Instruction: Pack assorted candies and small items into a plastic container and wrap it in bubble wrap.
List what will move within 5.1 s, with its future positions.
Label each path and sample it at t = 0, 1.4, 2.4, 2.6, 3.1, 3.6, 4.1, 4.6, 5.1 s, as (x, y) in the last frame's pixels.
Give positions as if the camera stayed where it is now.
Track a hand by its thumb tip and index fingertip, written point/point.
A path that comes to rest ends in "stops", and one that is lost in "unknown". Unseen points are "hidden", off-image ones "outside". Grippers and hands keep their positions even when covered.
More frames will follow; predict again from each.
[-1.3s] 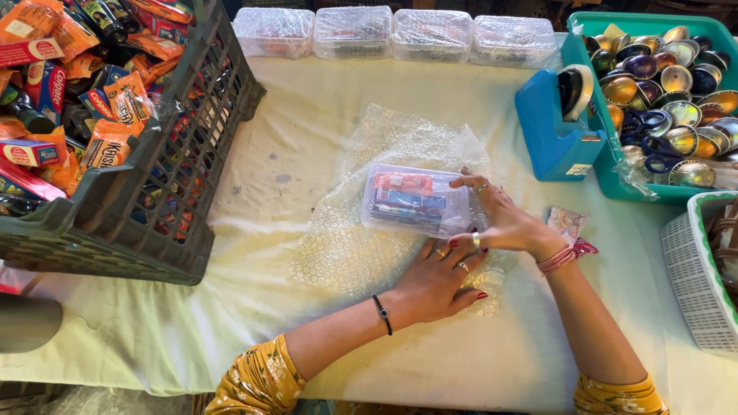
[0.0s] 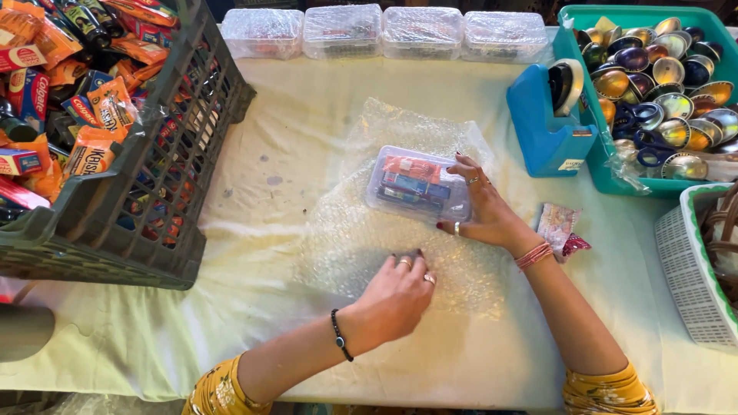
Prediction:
clear plastic container of small items: (419, 187) (421, 193) (422, 195) (422, 191) (438, 186) (414, 197) (413, 199) (419, 202) (422, 206)
left hand: (417, 313)/(424, 275) (318, 184)/(316, 185) (317, 178)/(306, 175) (396, 218)/(355, 166) (401, 253)/(361, 165) (402, 221)/(379, 188) (398, 219)/(378, 197) (392, 209)/(380, 184) (355, 191)/(334, 177)
right hand: (439, 227)/(450, 169) (438, 234)/(444, 168) (443, 234)/(445, 168) (446, 230)/(444, 166) (462, 220)/(456, 166) (456, 190)/(454, 165) (403, 259)/(414, 182) (408, 252)/(419, 192) (415, 262)/(421, 200)

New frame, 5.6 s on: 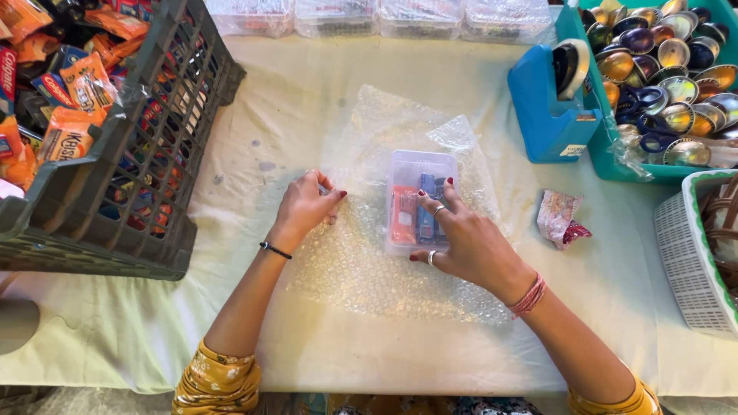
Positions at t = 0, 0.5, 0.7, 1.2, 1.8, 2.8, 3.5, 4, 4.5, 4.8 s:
clear plastic container of small items: (422, 202) (407, 208) (398, 212) (409, 221) (412, 225) (417, 216) stops
bubble wrap sheet: (401, 210) (400, 212) (401, 211) (412, 221) (418, 225) (414, 214) stops
left hand: (345, 192)/(329, 191) (351, 186)/(343, 196) (383, 202)/(375, 204) (389, 228)/(389, 206) (401, 229)/(411, 190) (403, 218)/(404, 207) (403, 209)/(398, 207) stops
right hand: (416, 258)/(423, 193) (402, 267)/(408, 204) (399, 274)/(392, 209) (444, 265)/(409, 226) (420, 254)/(428, 240) (434, 220)/(428, 210) (430, 210)/(432, 206) (426, 227)/(412, 214) (428, 225)/(413, 213) (433, 204)/(431, 198)

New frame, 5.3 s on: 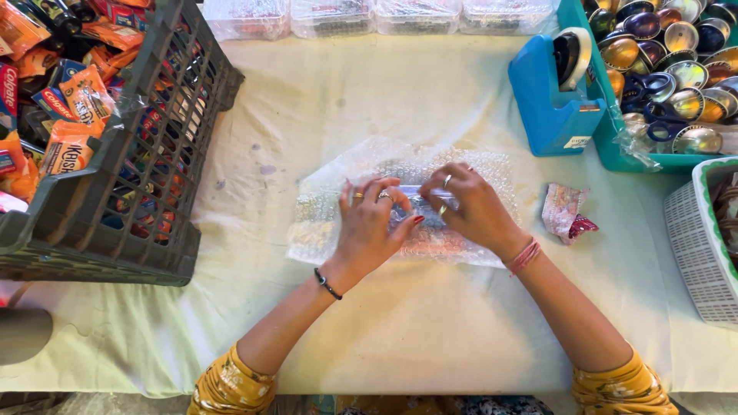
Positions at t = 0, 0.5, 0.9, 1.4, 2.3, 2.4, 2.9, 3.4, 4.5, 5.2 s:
left hand: (412, 219)/(401, 206) (417, 219)/(411, 213) (418, 213)/(391, 201) (417, 210)/(405, 204) (409, 206)/(404, 198) (409, 203)/(403, 196) (409, 204)/(406, 198) (414, 198)/(400, 193) (401, 181)/(400, 176) (407, 194)/(403, 189)
right hand: (432, 197)/(425, 189) (424, 160)/(423, 152) (428, 191)/(426, 189) (429, 198)/(425, 192) (422, 229)/(431, 213) (423, 227)/(431, 213) (436, 211)/(439, 201) (437, 200)/(444, 198) (433, 205)/(426, 196) (448, 219)/(410, 205)

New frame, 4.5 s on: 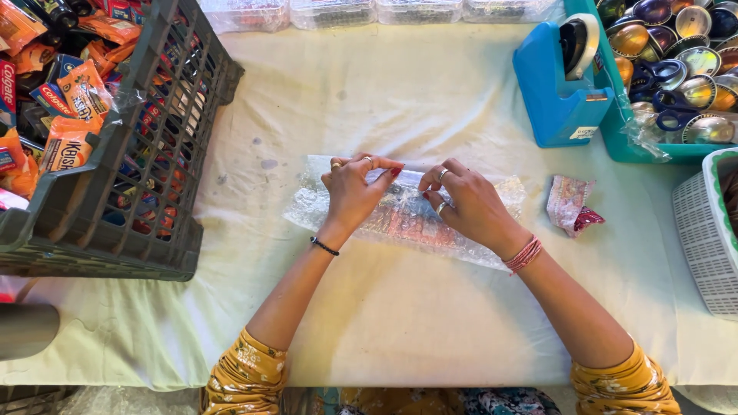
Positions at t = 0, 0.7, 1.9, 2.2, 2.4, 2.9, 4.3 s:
left hand: (398, 174)/(397, 168) (404, 187)/(400, 182) (500, 410)/(518, 393) (449, 256)/(428, 181) (420, 229)/(411, 171) (404, 208)/(407, 201) (400, 199)/(395, 169)
right hand: (431, 197)/(424, 189) (446, 211)/(407, 198) (417, 213)/(403, 195) (425, 216)/(409, 198) (430, 207)/(410, 196) (594, 71)/(591, 72) (561, 146)/(560, 151)

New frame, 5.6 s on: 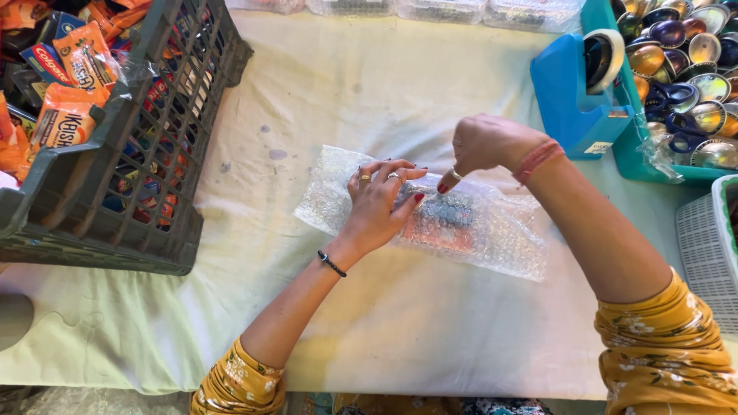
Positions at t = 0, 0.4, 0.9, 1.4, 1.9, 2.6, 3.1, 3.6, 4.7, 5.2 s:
clear plastic container of small items: (427, 217) (423, 213) (447, 203) (441, 218) (436, 225) (442, 237) (442, 245) (439, 225) stops
bubble wrap sheet: (423, 216) (415, 213) (453, 223) (444, 235) (440, 242) (445, 254) (443, 261) (441, 243) (449, 246) (449, 245)
piece of clear tape: (442, 193) hidden hidden hidden hidden hidden hidden hidden (447, 226) (460, 221)
left hand: (418, 202)/(422, 176) (428, 199)/(408, 176) (437, 217)/(404, 207) (406, 166)/(426, 165) (402, 160)/(413, 164) (413, 161)/(430, 164) (423, 175)/(437, 176) (406, 158)/(425, 154) (423, 243)/(440, 186) (425, 244)/(438, 219)
right hand: (443, 194)/(476, 170) (489, 235)/(499, 231) (476, 206)/(472, 182) (455, 231)/(475, 189) (452, 214)/(439, 174) (449, 239)/(425, 179) (534, 196)/(487, 188) (461, 301)/(425, 270) (463, 237)/(455, 220) (476, 221)/(470, 209)

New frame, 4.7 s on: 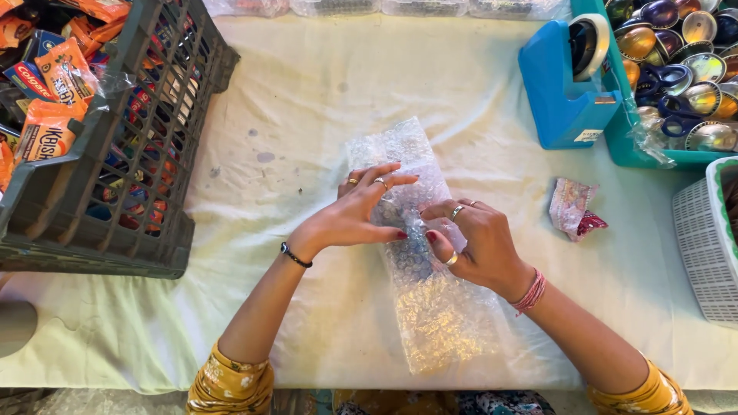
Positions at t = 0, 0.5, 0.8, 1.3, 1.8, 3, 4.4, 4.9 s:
bubble wrap sheet: (424, 243) (424, 242) (423, 242) (422, 241) (422, 242) (421, 243) (431, 243) (434, 230)
left hand: (400, 241)/(415, 183) (402, 242)/(415, 216) (401, 240)/(411, 217) (402, 240)/(410, 215) (399, 238)/(410, 214) (402, 241)/(408, 213) (402, 234)/(390, 167) (398, 171)/(393, 168)
right hand: (436, 233)/(427, 216) (449, 217)/(442, 205) (442, 219)/(434, 206) (440, 228)/(426, 209) (420, 255)/(408, 228) (469, 209)/(426, 218) (443, 179)/(454, 160) (446, 194)/(458, 158)

